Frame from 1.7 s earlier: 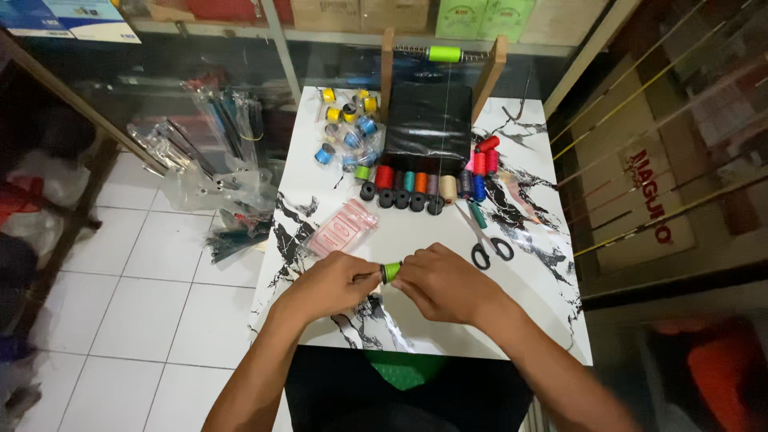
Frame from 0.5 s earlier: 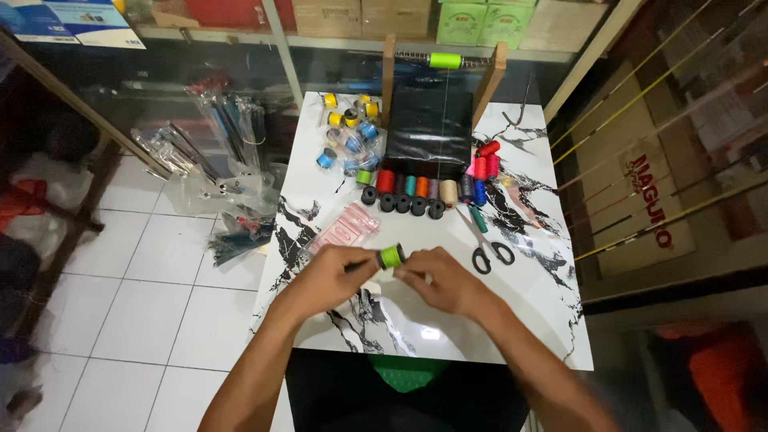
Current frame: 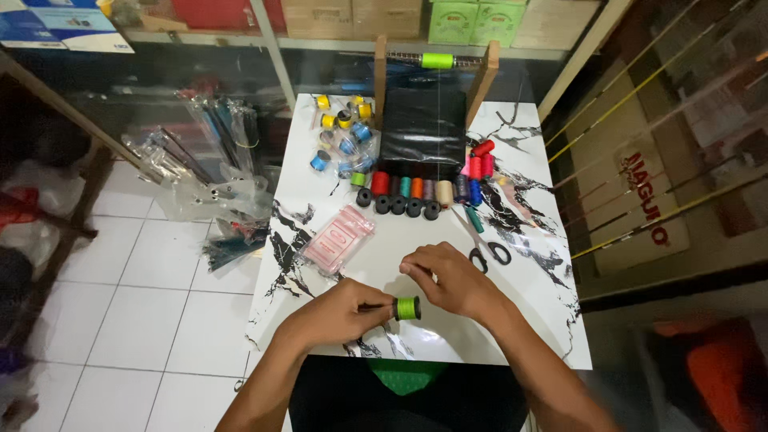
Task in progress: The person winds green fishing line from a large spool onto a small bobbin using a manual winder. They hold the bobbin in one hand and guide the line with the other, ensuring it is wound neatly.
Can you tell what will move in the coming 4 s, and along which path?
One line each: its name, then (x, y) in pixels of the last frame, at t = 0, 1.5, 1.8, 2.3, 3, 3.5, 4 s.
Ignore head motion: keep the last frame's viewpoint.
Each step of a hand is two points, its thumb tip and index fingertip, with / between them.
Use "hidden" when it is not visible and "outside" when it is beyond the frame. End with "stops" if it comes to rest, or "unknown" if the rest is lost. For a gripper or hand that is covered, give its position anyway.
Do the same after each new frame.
small black bobbin of green line on a thin rod: (407, 308) (401, 284) (384, 263) (394, 274) (398, 271) (396, 275) (412, 266)
left hand: (384, 311)/(398, 309) (378, 290)/(390, 284) (366, 273)/(373, 268) (375, 279)/(386, 275) (378, 277)/(392, 274) (385, 280)/(400, 273) (400, 280)/(403, 269)
right hand: (405, 268)/(405, 277) (408, 264)/(404, 272) (399, 289)/(401, 298) (403, 270)/(410, 282) (409, 263)/(401, 270) (396, 298)/(397, 297) (416, 273)/(409, 293)

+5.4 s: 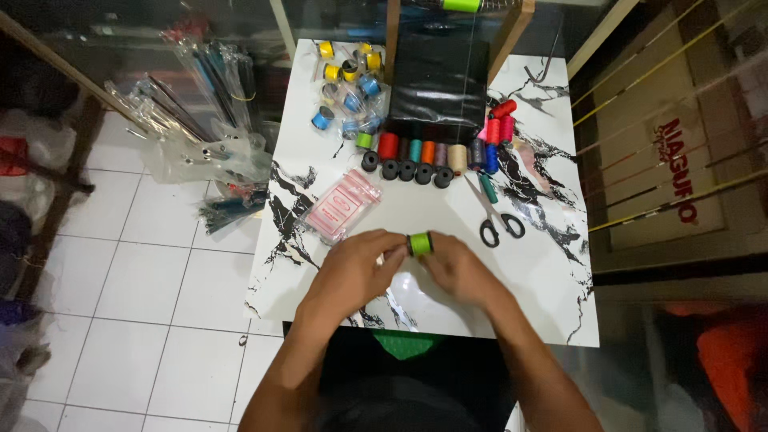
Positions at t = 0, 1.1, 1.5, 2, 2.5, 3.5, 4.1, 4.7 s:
small black bobbin of green line on a thin rod: (420, 245) (403, 232) (425, 264) (418, 266) (413, 275) (392, 258) (395, 252) (402, 255)
left hand: (403, 252)/(409, 245) (388, 239)/(393, 238) (408, 271)/(408, 275) (406, 277)/(418, 278) (392, 283)/(408, 278) (378, 266)/(386, 265) (380, 262)/(387, 256) (387, 265)/(394, 259)
right hand: (420, 253)/(412, 258) (413, 264)/(410, 270) (424, 232)/(419, 241) (413, 254)/(410, 260) (417, 248)/(419, 258) (415, 261)/(405, 266) (407, 280)/(403, 282) (411, 278)/(417, 287)

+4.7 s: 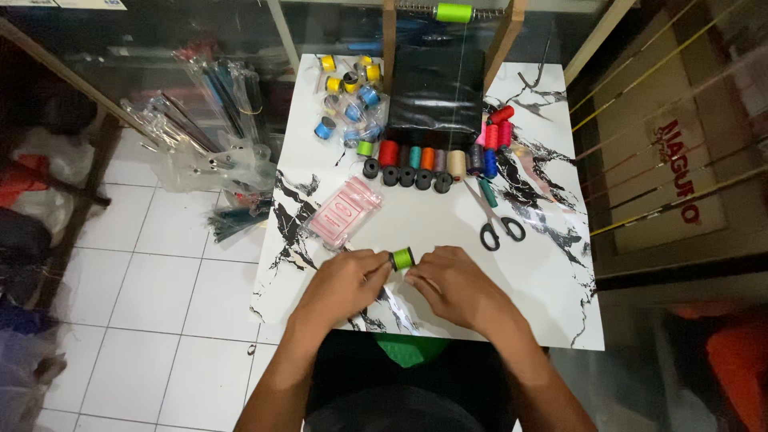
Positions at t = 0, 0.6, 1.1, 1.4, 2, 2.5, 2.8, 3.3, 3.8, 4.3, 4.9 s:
small black bobbin of green line on a thin rod: (402, 258) (419, 276) (417, 264) (424, 271) (427, 276) (427, 274) (432, 273) (447, 276) (451, 275) (445, 271) (442, 267)
left hand: (387, 267)/(395, 262) (402, 281)/(408, 283) (398, 271)/(409, 268) (407, 277)/(411, 282) (412, 280)/(414, 284) (409, 278)/(413, 283) (416, 279)/(417, 282) (431, 283)/(433, 285) (434, 281)/(437, 281) (428, 274)/(434, 271) (422, 272)/(431, 266)
right hand: (411, 280)/(418, 289) (421, 249)/(417, 257) (442, 251)/(427, 241) (443, 267)/(428, 263) (439, 285)/(431, 265) (438, 287)/(430, 260) (447, 281)/(442, 257) (463, 287)/(460, 266) (459, 292)/(461, 265) (455, 287)/(456, 261) (457, 275)/(453, 256)

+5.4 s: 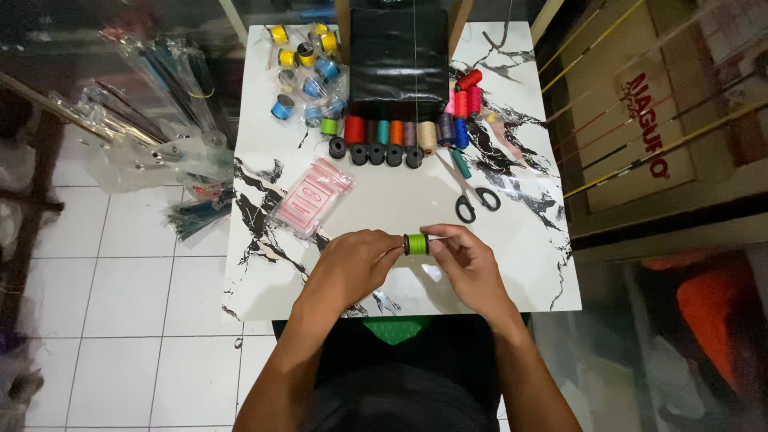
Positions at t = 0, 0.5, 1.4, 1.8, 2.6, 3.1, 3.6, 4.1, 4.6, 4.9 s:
small black bobbin of green line on a thin rod: (416, 244) (413, 244) (406, 245) (409, 253) (384, 222) (405, 249) (407, 252) (385, 224) (385, 223) (400, 243)
left hand: (397, 252)/(405, 245) (395, 254)/(403, 246) (387, 253)/(396, 245) (388, 259)/(398, 256) (369, 234)/(377, 231) (387, 254)/(399, 252) (389, 257)/(396, 253) (370, 232)/(375, 233) (368, 232)/(374, 228) (382, 250)/(380, 256)
right hand: (433, 247)/(428, 228) (429, 245)/(425, 230) (420, 255)/(418, 236) (418, 230)/(403, 216) (395, 255)/(393, 250) (413, 240)/(403, 234) (405, 239)/(410, 240) (394, 269)/(399, 270) (396, 246)/(394, 246) (403, 229)/(399, 229)

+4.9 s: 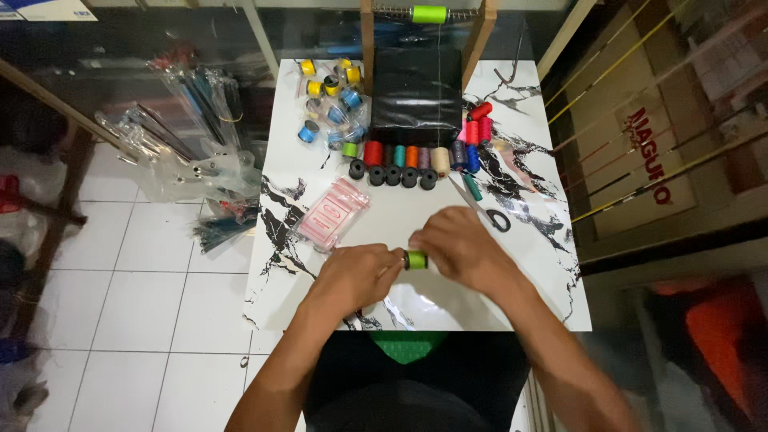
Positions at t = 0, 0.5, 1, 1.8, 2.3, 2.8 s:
small black bobbin of green line on a thin rod: (415, 259) (404, 249) (399, 240) (402, 252) (407, 237) (411, 248)
left hand: (398, 266)/(395, 272) (387, 256)/(386, 263) (384, 250)/(393, 246) (389, 260)/(387, 264) (392, 246)/(397, 245) (395, 252)/(403, 246)
right hand: (418, 246)/(415, 246) (411, 271)/(408, 271) (410, 278)/(401, 278) (421, 277)/(411, 288) (411, 284)/(407, 284) (417, 257)/(422, 266)

